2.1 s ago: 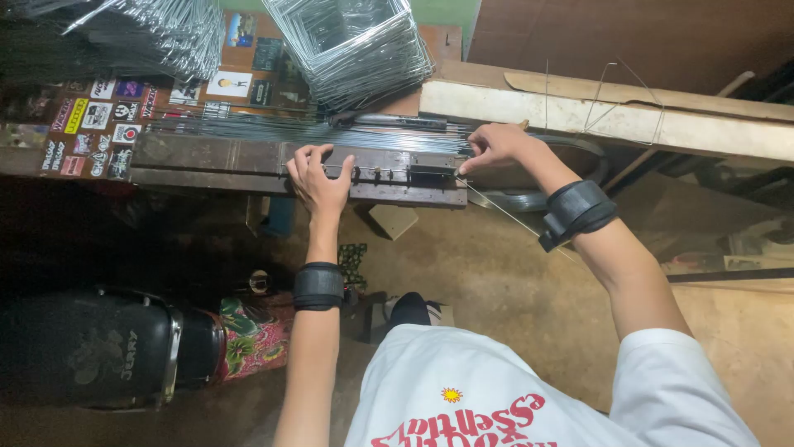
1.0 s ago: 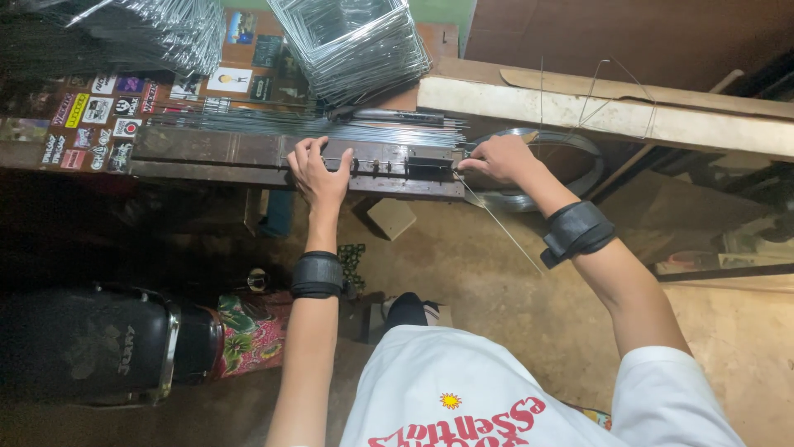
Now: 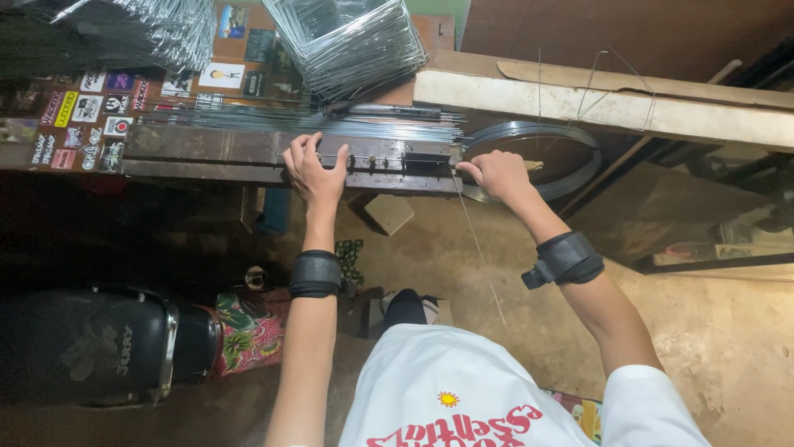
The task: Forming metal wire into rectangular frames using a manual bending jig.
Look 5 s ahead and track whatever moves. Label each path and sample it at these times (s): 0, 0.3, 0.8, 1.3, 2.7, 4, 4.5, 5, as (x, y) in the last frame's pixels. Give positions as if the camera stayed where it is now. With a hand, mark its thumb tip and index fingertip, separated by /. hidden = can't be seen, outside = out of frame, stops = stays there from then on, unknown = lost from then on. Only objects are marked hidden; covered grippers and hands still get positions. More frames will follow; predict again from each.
wooden-handled wire bending tool: (500, 166) (498, 173) (495, 180) (494, 183) (488, 189) (493, 185) (477, 204) (458, 219)
right hand: (459, 167)/(471, 168) (458, 168)/(477, 179) (457, 170)/(476, 178) (456, 170)/(475, 182) (455, 169)/(471, 186) (455, 174)/(469, 186) (448, 200)/(465, 191) (434, 217)/(444, 216)

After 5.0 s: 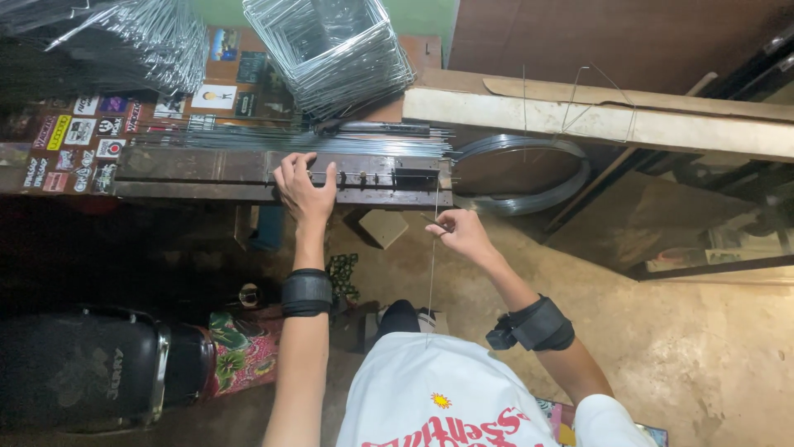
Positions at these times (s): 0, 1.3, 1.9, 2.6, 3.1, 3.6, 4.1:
thin silver metal wire: (437, 190) (404, 175) (401, 161) (399, 163) (400, 162) (398, 168) (398, 168)
wooden-handled wire bending tool: (452, 228) (464, 180) (454, 176) (449, 177) (448, 178) (455, 176) (442, 173)
left hand: (333, 166)/(314, 157) (346, 169)/(343, 155) (387, 178)/(383, 159) (378, 177)/(375, 162) (378, 176)/(378, 163) (377, 175)/(379, 161) (373, 166)/(382, 167)
right hand: (427, 227)/(437, 226) (454, 178)/(442, 158) (441, 175)/(428, 156) (442, 178)/(430, 154) (443, 171)/(436, 154) (441, 171)/(446, 159) (430, 169)/(428, 157)

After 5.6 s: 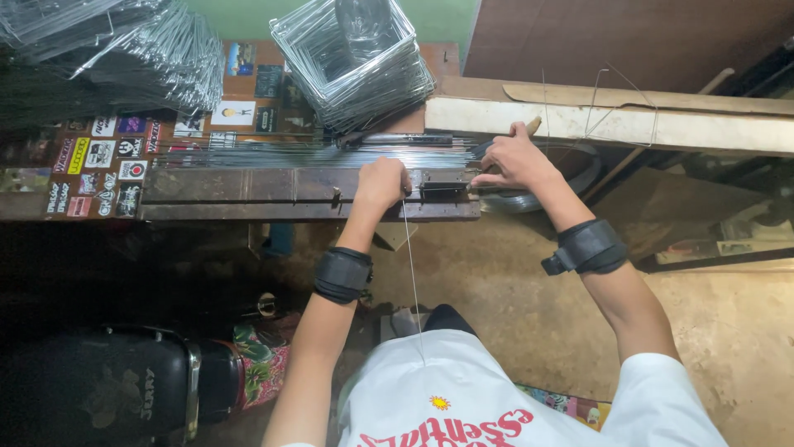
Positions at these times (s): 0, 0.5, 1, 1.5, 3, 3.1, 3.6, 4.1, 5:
thin silver metal wire: (424, 189) (424, 191) (419, 190) (412, 190) (402, 183) (401, 182) (405, 187) stops
wooden-handled wire bending tool: (506, 151) (490, 142) (478, 138) (472, 141) (496, 173) (492, 172) (496, 165) (503, 181) (506, 183)
left hand: (401, 194)/(406, 187) (400, 188)/(404, 187) (395, 187)/(402, 187) (392, 188)/(394, 186) (379, 189)/(386, 178) (380, 189)/(385, 178) (385, 196)/(391, 185) (387, 193)/(393, 181) (391, 193)/(395, 181)
right hand: (473, 187)/(491, 173) (471, 189)/(486, 168) (467, 185)/(473, 163) (460, 187)/(465, 164) (455, 182)/(478, 180) (456, 182)/(478, 179) (458, 186)/(479, 174) (461, 186)/(475, 188) (464, 188)/(478, 190)

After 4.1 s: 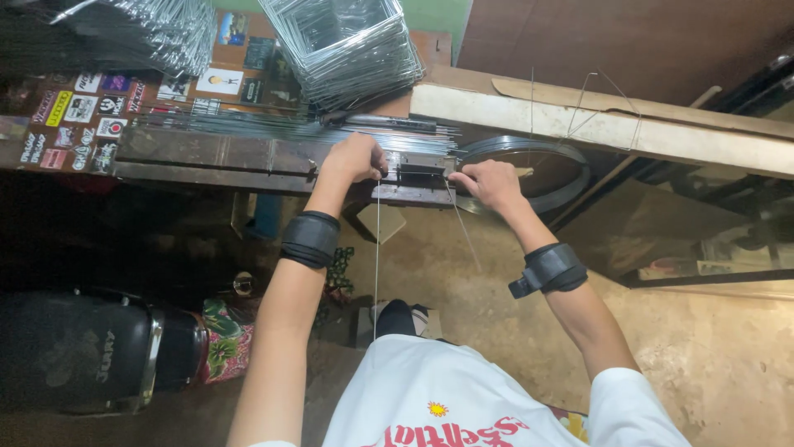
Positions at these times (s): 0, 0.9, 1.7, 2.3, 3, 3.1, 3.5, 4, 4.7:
thin silver metal wire: (395, 173) (396, 173) (394, 172) (395, 171) (394, 173) (395, 172) (396, 172) (400, 173) (349, 216)
wooden-handled wire bending tool: (493, 175) (496, 177) (488, 196) (484, 199) (485, 205) (485, 205) (468, 224) (463, 220) (465, 188)
left hand: (377, 178)/(383, 166) (380, 178)/(386, 167) (377, 178)/(383, 167) (375, 176)/(383, 169) (375, 180)/(383, 170) (376, 179)/(383, 169) (384, 177)/(385, 168) (400, 179)/(404, 165) (354, 166)/(358, 156)
right hand: (451, 176)/(465, 180) (454, 178)/(467, 182) (449, 181)/(464, 191) (449, 179)/(462, 195) (456, 205)/(462, 201) (461, 209)/(460, 207) (447, 235)/(443, 230) (442, 223)/(442, 220) (453, 185)/(446, 171)

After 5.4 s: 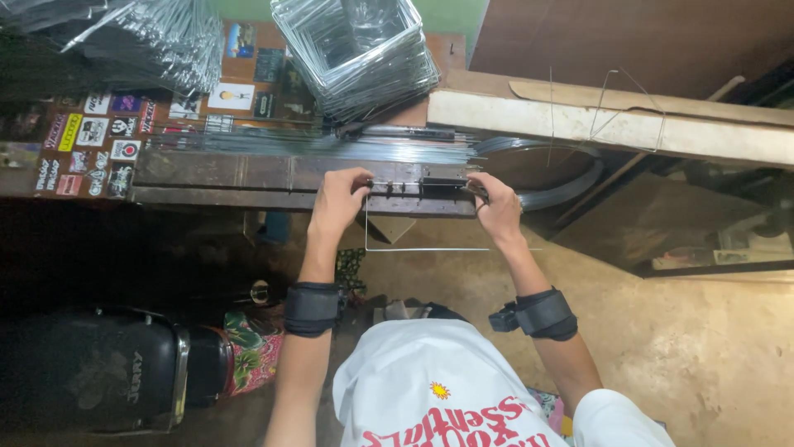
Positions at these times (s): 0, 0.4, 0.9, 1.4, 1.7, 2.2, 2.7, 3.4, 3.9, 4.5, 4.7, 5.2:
thin silver metal wire: (367, 243) (366, 245) (368, 244) (367, 243) (369, 242) (371, 243) (371, 245) (371, 249) (371, 250) (383, 251) (387, 250) (391, 250)
wooden-handled wire bending tool: (485, 195) (480, 197) (498, 182) (541, 172) (523, 158) (509, 143) (494, 135) (492, 146) (509, 164) (517, 194) (516, 197) (515, 208)
right hand: (477, 192)/(471, 175) (469, 195)/(468, 182) (480, 177)/(488, 166) (496, 181)/(496, 177) (482, 182)/(490, 179) (479, 177)/(490, 168) (477, 184)/(491, 164) (477, 183)/(488, 166) (479, 186)/(500, 187) (476, 192)/(495, 200) (476, 191)/(495, 204) (477, 192)/(493, 209)

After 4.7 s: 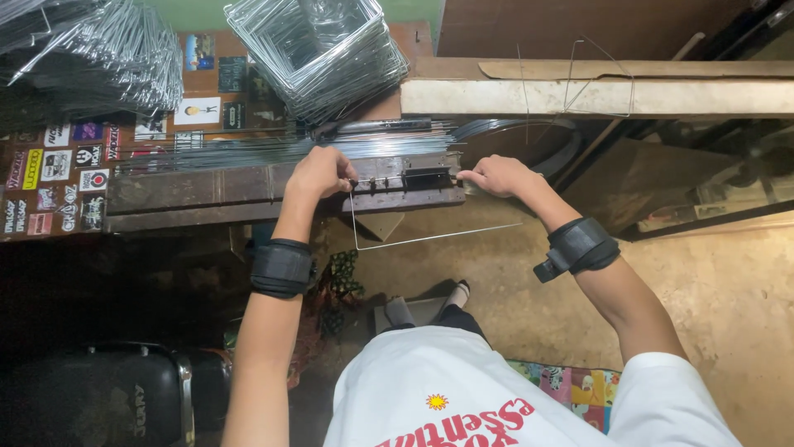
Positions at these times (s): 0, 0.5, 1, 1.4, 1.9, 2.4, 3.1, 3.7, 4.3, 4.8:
thin silver metal wire: (378, 246) (382, 245) (386, 246) (386, 245) (387, 243) (386, 243) (393, 243) (401, 243) (407, 173) (406, 175)
wooden-handled wire bending tool: (499, 176) (499, 188) (504, 179) (502, 184) (499, 188) (496, 192) (495, 215) (482, 229) (510, 188) (487, 175)
right hand: (459, 175)/(479, 186) (461, 176)/(478, 191) (461, 177)/(476, 184) (460, 177)/(481, 191) (462, 178)/(487, 193) (460, 180)/(473, 194) (469, 231)/(472, 218) (470, 246)/(455, 235) (491, 181)/(476, 164) (471, 175)/(455, 166)

